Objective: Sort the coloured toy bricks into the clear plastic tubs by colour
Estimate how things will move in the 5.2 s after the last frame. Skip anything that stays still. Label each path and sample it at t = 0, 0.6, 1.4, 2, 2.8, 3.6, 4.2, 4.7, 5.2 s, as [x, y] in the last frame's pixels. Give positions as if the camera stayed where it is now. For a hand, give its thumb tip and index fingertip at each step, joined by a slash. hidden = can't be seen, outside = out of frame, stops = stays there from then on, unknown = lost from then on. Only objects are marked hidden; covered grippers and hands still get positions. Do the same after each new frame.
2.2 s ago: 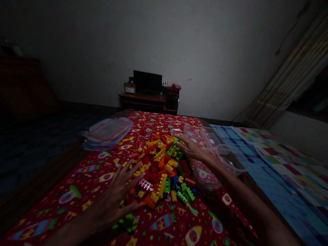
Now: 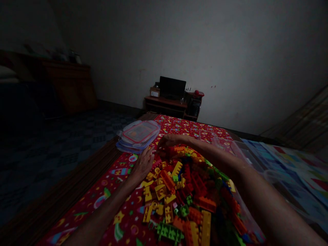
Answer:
pile of coloured toy bricks: [186, 191] [187, 191] [199, 197] [202, 196] [196, 193] [199, 193] [204, 194] stops
green toy brick: hidden hidden hidden hidden hidden hidden [226, 162] [247, 161] hidden
left hand: [153, 155]/[155, 148] [166, 150]/[168, 148] [192, 171]/[193, 164] [193, 173]/[197, 161] [182, 155]/[181, 148] [192, 171]/[192, 155] [188, 167]/[188, 164] [197, 168]/[191, 162] [198, 170]/[192, 161]
right hand: [164, 145]/[158, 149] [190, 146]/[182, 142] [207, 154]/[198, 151] [199, 172]/[194, 159] [206, 173]/[201, 172] [210, 179]/[203, 168] [217, 165]/[215, 161] [237, 160]/[238, 168] unknown

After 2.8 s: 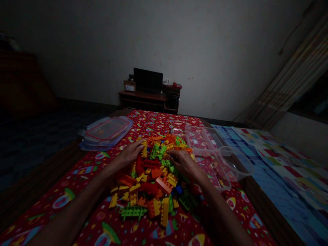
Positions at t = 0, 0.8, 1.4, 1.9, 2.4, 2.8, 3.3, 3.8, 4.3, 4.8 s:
pile of coloured toy bricks: [155, 175] [158, 175] [162, 175] stops
green toy brick: hidden hidden [178, 145] [199, 143] hidden hidden hidden hidden [222, 144] [222, 144]
long green toy brick: hidden hidden [158, 153] [158, 151] [159, 153] [163, 155] [196, 139] hidden hidden hidden
left hand: [146, 146]/[149, 140] [158, 159]/[159, 145] [155, 155]/[156, 153] [160, 155]/[158, 151] [160, 156]/[159, 150] [163, 159]/[162, 152] [166, 163]/[169, 150] [170, 173]/[173, 165] [164, 162]/[167, 157] [162, 162]/[167, 153]
right hand: [169, 158]/[166, 158] [173, 163]/[168, 155] [178, 150]/[179, 146] [199, 143]/[199, 150] unknown

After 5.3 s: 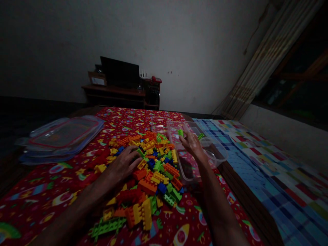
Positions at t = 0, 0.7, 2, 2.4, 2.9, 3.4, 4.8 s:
small green toy brick: [181, 133] [199, 132] hidden hidden hidden hidden hidden
small green toy brick: hidden hidden [154, 147] [193, 127] [197, 133] hidden hidden
left hand: [142, 157]/[141, 159] [140, 157]/[134, 160] [141, 154]/[144, 150] [136, 153]/[140, 150] [142, 162]/[146, 158] [138, 162]/[141, 162] [140, 163]/[146, 145]
right hand: [180, 137]/[179, 135] [166, 149]/[163, 149] [156, 153]/[156, 152] [192, 129]/[193, 132] [169, 139]/[168, 139] [150, 160]/[145, 158] [144, 159]/[140, 156]

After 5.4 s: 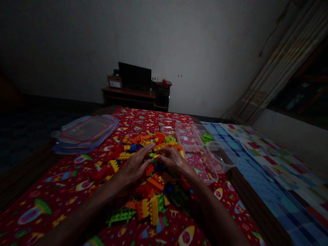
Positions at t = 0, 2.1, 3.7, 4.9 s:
left hand: [152, 159]/[155, 144] [120, 144]/[123, 141] [111, 147]/[117, 144] [112, 148]/[117, 146]
right hand: [158, 157]/[155, 154] [148, 140]/[146, 137] [165, 134]/[165, 133] [154, 134]/[151, 134]

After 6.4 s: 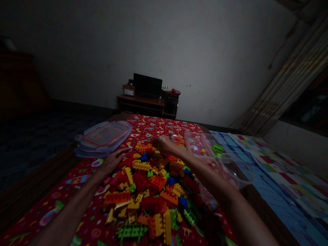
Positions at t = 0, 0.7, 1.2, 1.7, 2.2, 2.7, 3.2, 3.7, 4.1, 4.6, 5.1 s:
orange toy brick: [146, 148] [143, 146] [164, 138] [179, 139] hidden hidden hidden hidden hidden hidden hidden
left hand: [127, 153]/[131, 150] [128, 154]/[132, 152] [127, 154]/[132, 152] [127, 154]/[131, 151] [127, 154]/[131, 152] [127, 154]/[131, 152] [128, 154]/[131, 153] [127, 154]/[131, 153] [127, 154]/[131, 151] [130, 153]/[133, 152] [150, 163]/[153, 154]
right hand: [156, 146]/[153, 148] [147, 153]/[145, 151] [163, 141]/[163, 143] [183, 133]/[182, 137] [167, 149]/[166, 148] [169, 145]/[166, 141] [185, 134]/[181, 130] [170, 162]/[170, 163] [176, 143]/[178, 147] [172, 150]/[174, 153] [170, 164]/[169, 163]

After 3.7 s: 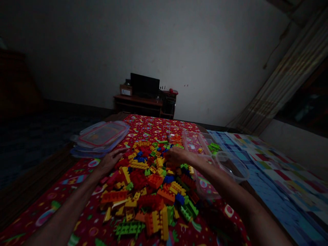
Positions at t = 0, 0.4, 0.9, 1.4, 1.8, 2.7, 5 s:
left hand: [125, 154]/[128, 153] [124, 154]/[129, 151] [127, 153]/[131, 152] [148, 163]/[151, 153] [145, 169]/[145, 159] [162, 159]/[161, 156] [162, 159]/[156, 158]
right hand: [168, 161]/[168, 162] [173, 143]/[175, 146] [169, 149]/[171, 152] [167, 163]/[167, 162] [170, 150]/[170, 157] [168, 155]/[162, 157] unknown

